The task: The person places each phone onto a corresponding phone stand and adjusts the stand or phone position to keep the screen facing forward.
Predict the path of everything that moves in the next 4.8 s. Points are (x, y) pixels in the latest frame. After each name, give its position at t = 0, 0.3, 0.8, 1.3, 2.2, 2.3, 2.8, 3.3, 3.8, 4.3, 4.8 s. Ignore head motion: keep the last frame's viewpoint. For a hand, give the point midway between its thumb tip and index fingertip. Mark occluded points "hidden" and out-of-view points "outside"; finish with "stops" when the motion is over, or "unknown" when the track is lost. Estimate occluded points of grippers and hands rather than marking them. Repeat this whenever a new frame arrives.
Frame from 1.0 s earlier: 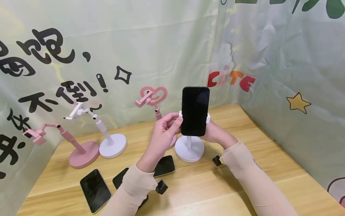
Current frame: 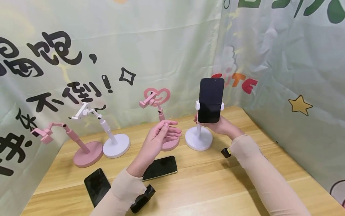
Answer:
white phone stand: (199, 128) (201, 125) (204, 121) (208, 117) (211, 115) (212, 115) stops
dark-edged black smartphone: (211, 100) (212, 98) (217, 93) (224, 91) (230, 88) stops
left hand: (177, 125) (173, 127) (164, 130) (153, 134) (136, 139) (135, 139) (134, 139) (132, 139) (134, 139) (133, 140) (130, 143)
right hand: (200, 123) (202, 119) (206, 115) (211, 111) (215, 108) (216, 109) (218, 110) (218, 113) (221, 115) (210, 119) (197, 119)

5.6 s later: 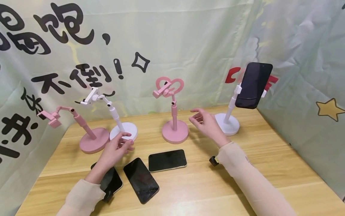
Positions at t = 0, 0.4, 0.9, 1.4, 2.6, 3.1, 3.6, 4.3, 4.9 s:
pink phone stand: (174, 112) (174, 112) (174, 112) (174, 112) (179, 120) (180, 121) (179, 117) stops
left hand: (134, 139) (133, 142) (132, 144) (132, 145) (134, 144) (140, 142) (145, 140) (150, 143) (155, 149)
right hand: (193, 115) (183, 115) (175, 112) (174, 109) (178, 113) (181, 114) (181, 107) (180, 106) (190, 124)

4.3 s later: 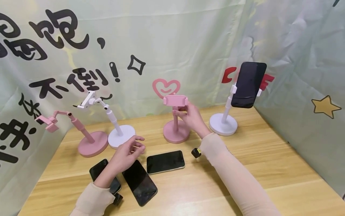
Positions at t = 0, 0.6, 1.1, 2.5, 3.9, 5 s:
light-edged black smartphone: (165, 162) (165, 162) (165, 162) (168, 161) (189, 171) (181, 179)
left hand: (147, 145) (152, 150) (159, 156) (163, 167) (185, 190) (172, 167)
right hand: (177, 107) (187, 125) (189, 155) (191, 173) (191, 166) (178, 176)

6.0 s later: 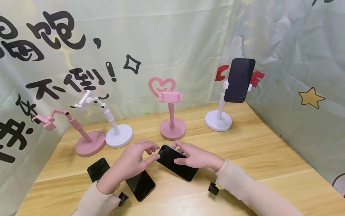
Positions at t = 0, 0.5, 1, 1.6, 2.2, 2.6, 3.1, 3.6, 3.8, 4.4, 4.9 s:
light-edged black smartphone: (177, 163) (179, 149) (184, 132) (188, 120) (195, 98) (193, 89) (192, 79) (186, 72) (183, 70) (174, 72) (173, 74)
left hand: (162, 155) (159, 152) (158, 149) (163, 139) (163, 119) (162, 108) (164, 100) (167, 98) (167, 98) (167, 99) (167, 101)
right hand: (176, 157) (182, 144) (185, 126) (189, 114) (196, 92) (194, 82) (194, 71) (188, 62) (185, 62) (176, 66) (175, 68)

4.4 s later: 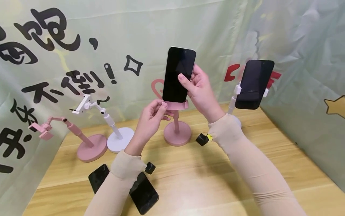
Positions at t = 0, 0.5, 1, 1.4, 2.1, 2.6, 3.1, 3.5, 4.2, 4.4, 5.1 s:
pink phone stand: (176, 119) (176, 120) (175, 120) (175, 121) (176, 120) (176, 120) (176, 121) (175, 122) (175, 127) stops
light-edged black smartphone: (179, 75) (178, 77) (179, 77) (178, 78) (180, 80) (177, 85) (176, 93) (176, 94) (176, 100) (176, 101) (176, 103)
right hand: (181, 68) (180, 71) (178, 72) (178, 72) (179, 75) (176, 80) (176, 88) (179, 77) (179, 80) (179, 82) (193, 95)

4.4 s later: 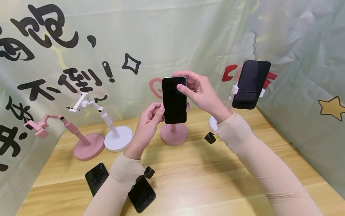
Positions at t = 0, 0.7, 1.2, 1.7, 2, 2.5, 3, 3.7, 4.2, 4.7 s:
pink phone stand: (174, 127) (174, 127) (175, 127) (177, 125) (183, 121) (186, 118) stops
light-edged black smartphone: (175, 100) (174, 102) (175, 102) (178, 100) (185, 95) (190, 91) stops
left hand: (168, 108) (168, 108) (168, 108) (172, 106) (174, 107) (171, 123) (169, 136) (161, 140) (160, 138) (159, 136)
right hand: (178, 81) (191, 94) (182, 117) (180, 114) (187, 109) (193, 108) (194, 110) (189, 124) (186, 127) (184, 128)

